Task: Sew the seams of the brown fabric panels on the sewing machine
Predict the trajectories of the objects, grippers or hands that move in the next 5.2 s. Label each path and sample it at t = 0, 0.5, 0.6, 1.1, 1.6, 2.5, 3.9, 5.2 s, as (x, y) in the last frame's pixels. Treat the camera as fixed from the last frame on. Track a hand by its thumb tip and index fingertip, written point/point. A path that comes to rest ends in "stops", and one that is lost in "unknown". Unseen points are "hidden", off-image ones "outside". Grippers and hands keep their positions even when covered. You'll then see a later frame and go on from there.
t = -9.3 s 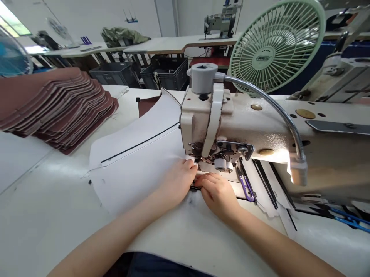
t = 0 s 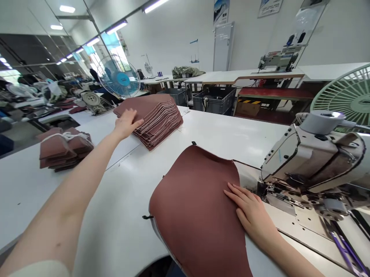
sewn brown fabric piece with black tabs: (199, 208) (192, 210) (192, 214) (217, 258) (233, 275) (244, 224) outside hidden
brown panel with white backing and black stripe: (142, 105) (146, 132) (147, 142) hidden (216, 219) (232, 216) (250, 212) (250, 210)
right hand: (241, 206)/(223, 192) (241, 208)/(221, 195) (238, 210)/(220, 197) (239, 240)/(223, 221) (234, 245)/(228, 233) (229, 275)/(224, 248) (245, 256)/(246, 248) (255, 263)/(251, 254)

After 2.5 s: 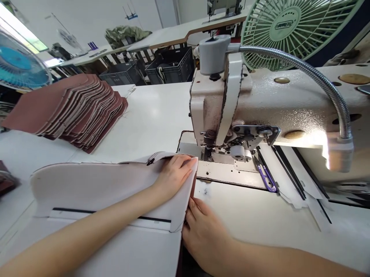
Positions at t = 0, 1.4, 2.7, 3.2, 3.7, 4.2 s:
sewn brown fabric piece with black tabs: (192, 192) (196, 251) hidden (197, 254) (194, 246) (201, 230)
brown panel with white backing and black stripe: (110, 223) (139, 205) (141, 202) (148, 188) (155, 176) (155, 166)
left hand: (188, 168)/(198, 160) (202, 160)/(208, 159) (190, 195)/(210, 180) (177, 241)/(210, 199) (187, 214)/(210, 197) (188, 201)/(209, 190)
right hand: (182, 240)/(178, 219) (192, 220)/(195, 212) (202, 221)/(199, 214) (201, 227)/(194, 213) (200, 220)/(195, 211) (201, 231)/(195, 208)

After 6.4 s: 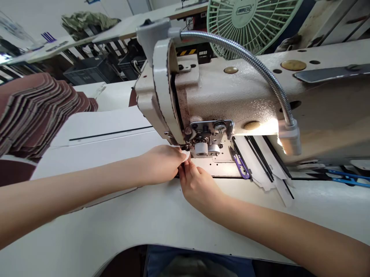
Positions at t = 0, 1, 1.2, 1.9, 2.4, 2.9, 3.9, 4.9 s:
sewn brown fabric piece with black tabs: (133, 98) (127, 101) (126, 102) (114, 103) (103, 105) (100, 106) (97, 116) hidden
brown panel with white backing and black stripe: (113, 146) (111, 164) (112, 164) (119, 155) (121, 152) (125, 153) (78, 193) (107, 232)
left hand: (174, 163)/(184, 162) (175, 164)/(185, 164) (174, 165)/(183, 167) (179, 160)/(185, 161) (181, 156)/(185, 159) (181, 160)/(183, 163) (91, 238)/(105, 245) (174, 170)/(185, 158)
right hand: (186, 178)/(179, 167) (189, 170)/(183, 166) (194, 170)/(183, 165) (198, 164)/(188, 158) (194, 165)/(185, 159) (192, 166)/(186, 161) (188, 175)/(170, 167) (183, 200)/(168, 191)

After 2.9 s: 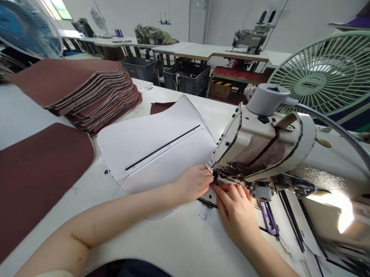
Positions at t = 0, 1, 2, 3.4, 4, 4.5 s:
sewn brown fabric piece with black tabs: (161, 108) (175, 122) hidden hidden hidden hidden
brown panel with white backing and black stripe: (159, 154) (126, 179) (121, 228) (115, 232) (133, 216) (142, 215)
narrow white strip with black edge: hidden hidden hidden outside (200, 257) (202, 260)
left hand: (207, 182)/(207, 185) (118, 231)/(127, 245) (199, 190)/(212, 182) (206, 214)/(205, 210) (202, 196)/(195, 196) (206, 201)/(203, 203)
right hand: (221, 194)/(212, 185) (218, 203)/(204, 188) (199, 226)/(189, 210) outside (210, 220)/(203, 207) (210, 217)/(204, 213)

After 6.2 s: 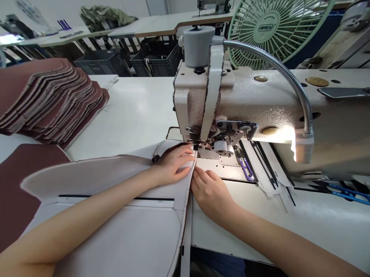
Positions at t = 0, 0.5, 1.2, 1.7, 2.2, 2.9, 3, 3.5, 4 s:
sewn brown fabric piece with black tabs: hidden (138, 143) (140, 134) (141, 127) (149, 113) (152, 102) (152, 101) (155, 95) (153, 92)
brown panel with white backing and black stripe: (113, 212) (111, 209) (115, 205) (124, 187) (125, 169) (126, 159) (126, 157) (123, 144) (124, 143)
narrow white strip with black edge: (187, 227) (188, 248) (187, 252) (192, 228) (188, 216) (188, 205) (188, 200) (187, 186) (190, 176)
left hand: (189, 168)/(196, 163) (187, 242)/(186, 228) (170, 243)/(170, 253) (181, 210)/(179, 215) (189, 186)/(184, 193) (187, 184)/(193, 176) (188, 179)/(190, 178) (185, 172)/(187, 171) (182, 169)/(188, 166)
right hand: (196, 183)/(192, 180) (197, 190)/(191, 182) (193, 232)/(182, 214) (191, 211)/(187, 201) (190, 204)/(186, 192) (192, 199)/(186, 186) (192, 197)/(186, 187) (193, 190)/(189, 186) (197, 178)/(190, 174)

